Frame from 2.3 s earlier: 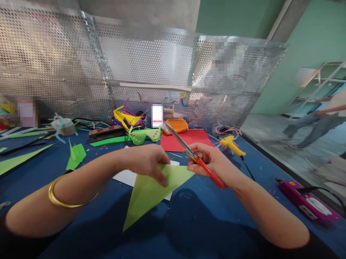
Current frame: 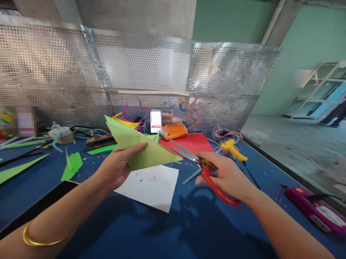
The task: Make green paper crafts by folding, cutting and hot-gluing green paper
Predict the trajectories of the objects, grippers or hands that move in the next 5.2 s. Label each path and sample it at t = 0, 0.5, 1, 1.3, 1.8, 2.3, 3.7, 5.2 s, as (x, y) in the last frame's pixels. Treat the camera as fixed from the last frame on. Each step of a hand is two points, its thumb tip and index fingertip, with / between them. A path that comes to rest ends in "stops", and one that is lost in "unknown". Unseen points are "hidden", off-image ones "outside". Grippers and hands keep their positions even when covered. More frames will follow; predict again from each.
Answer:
light green paper triangle: (143, 149) (144, 150) (143, 151) (145, 152) (147, 155) (150, 158) (154, 162) (160, 171)
red and yellow scissors: (203, 165) (199, 171) (198, 171) (198, 173) (197, 177) (197, 178) (191, 181) (191, 186)
left hand: (147, 146)/(145, 139) (151, 148)/(148, 142) (151, 149)/(149, 143) (151, 149)/(148, 144) (152, 150)/(151, 146) (153, 152)/(152, 148) (156, 156)/(155, 152) (162, 163)/(163, 161)
right hand: (194, 179)/(193, 160) (191, 185)/(188, 164) (190, 186)/(187, 169) (190, 186)/(190, 177) (189, 191)/(186, 172) (189, 193)/(186, 175) (184, 191)/(187, 187) (182, 191)/(184, 190)

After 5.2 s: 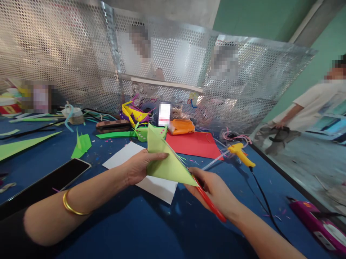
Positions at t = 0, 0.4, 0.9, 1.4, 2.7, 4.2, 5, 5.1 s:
light green paper triangle: (167, 163) (167, 165) (170, 172) (169, 171) (169, 178) (169, 179) (172, 183) (172, 182)
red and yellow scissors: (196, 181) (195, 180) (193, 179) hidden (189, 180) stops
left hand: (170, 155)/(170, 154) (172, 158)/(172, 156) (175, 163)/(175, 161) (167, 146)/(169, 149) (171, 151)/(169, 152) (170, 153)/(169, 152) (172, 154)/(171, 157) (170, 151)/(170, 155)

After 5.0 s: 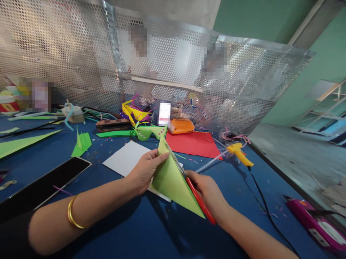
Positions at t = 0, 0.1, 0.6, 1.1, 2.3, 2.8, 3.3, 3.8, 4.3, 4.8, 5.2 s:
light green paper triangle: (172, 181) (172, 181) (170, 182) (171, 189) (175, 188) (167, 165) (153, 167) (146, 166) (156, 161) (162, 151) (159, 154)
red and yellow scissors: (187, 179) (187, 179) (187, 178) (187, 179) (198, 168) (211, 157) (205, 146) (204, 152) stops
left hand: (172, 153)/(171, 155) (170, 150)/(171, 154) (169, 149)/(168, 151) (172, 154)/(172, 157) (174, 157)/(172, 161) (158, 143)/(160, 144) (142, 145)/(143, 144) (137, 146)/(139, 145) (149, 154)/(158, 157) (150, 150)/(165, 168) (155, 160)/(165, 169)
right hand: (186, 184)/(178, 179) (186, 184)/(178, 179) (183, 186)/(178, 180) (183, 182)/(179, 179) (190, 169)/(193, 166) (212, 158)/(217, 155) (203, 145)/(208, 147) (165, 170)/(167, 162) (174, 168)/(178, 172) (175, 167)/(179, 172) (177, 166)/(181, 170)

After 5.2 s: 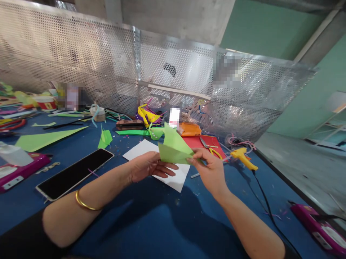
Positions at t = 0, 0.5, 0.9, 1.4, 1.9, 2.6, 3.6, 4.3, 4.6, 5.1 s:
light green paper triangle: (174, 147) (167, 164) (180, 165) (172, 170) (172, 182) (174, 195) (170, 203) (175, 192) (177, 187) (175, 185)
left hand: (171, 152)/(178, 161) (171, 153)/(170, 156) (170, 171)/(173, 164) (172, 159)/(168, 164) (176, 166)/(171, 171) (180, 179)/(172, 186) (164, 172)/(164, 171) (173, 199)/(170, 199) (173, 231)/(175, 202) (171, 204)/(166, 211)
right hand: (189, 158)/(192, 162) (191, 164)/(190, 151) (190, 158)/(191, 167) (184, 162)/(181, 162) (196, 155)/(195, 159) (188, 219)/(175, 207) (182, 234)/(173, 218) (181, 222)/(173, 208) (182, 215)/(173, 201) (179, 210)/(171, 200)

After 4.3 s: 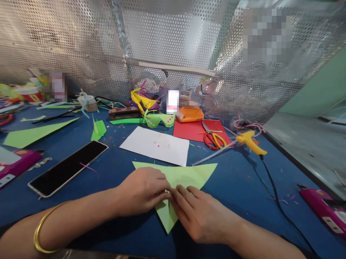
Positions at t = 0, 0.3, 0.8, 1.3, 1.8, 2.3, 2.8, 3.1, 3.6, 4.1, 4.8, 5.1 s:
light green paper triangle: (173, 183) (174, 178) stops
left hand: (170, 192)/(167, 191) (169, 226)/(172, 194) (167, 197)/(163, 203) (166, 200)/(162, 205) (164, 201)/(161, 202) (164, 197)/(165, 201) (169, 195)/(161, 200) (168, 190)/(160, 197) (167, 190)/(158, 196) (167, 190)/(157, 195) (165, 189)/(157, 195) (165, 187)/(156, 194)
right hand: (179, 214)/(170, 200) (180, 207)/(170, 192) (177, 202)/(169, 192) (177, 199)/(175, 201) (177, 200)/(176, 204) (179, 197)/(184, 204) (182, 194)/(189, 203) (182, 190)/(188, 197) stops

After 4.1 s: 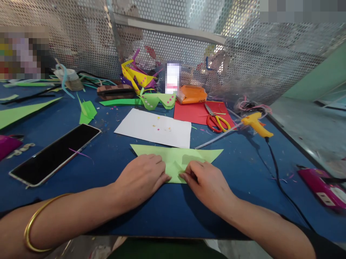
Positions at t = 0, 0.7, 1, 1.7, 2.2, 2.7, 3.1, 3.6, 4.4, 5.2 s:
left hand: (168, 174)/(159, 179) (166, 173)/(158, 179) (167, 171)/(158, 178) (166, 177)/(159, 179) (166, 173)/(160, 179) (168, 176)/(162, 178) (168, 177)/(163, 175) (167, 177)/(167, 171) (162, 176)/(167, 168) (165, 190)/(177, 185)
right hand: (184, 174)/(191, 179) (184, 173)/(190, 178) (184, 173)/(190, 178) (183, 182)/(191, 179) (187, 175)/(192, 176) (187, 174)/(192, 176) (186, 177)/(191, 176) (187, 177)/(191, 176) (189, 177)/(194, 173) (190, 203)/(182, 184)

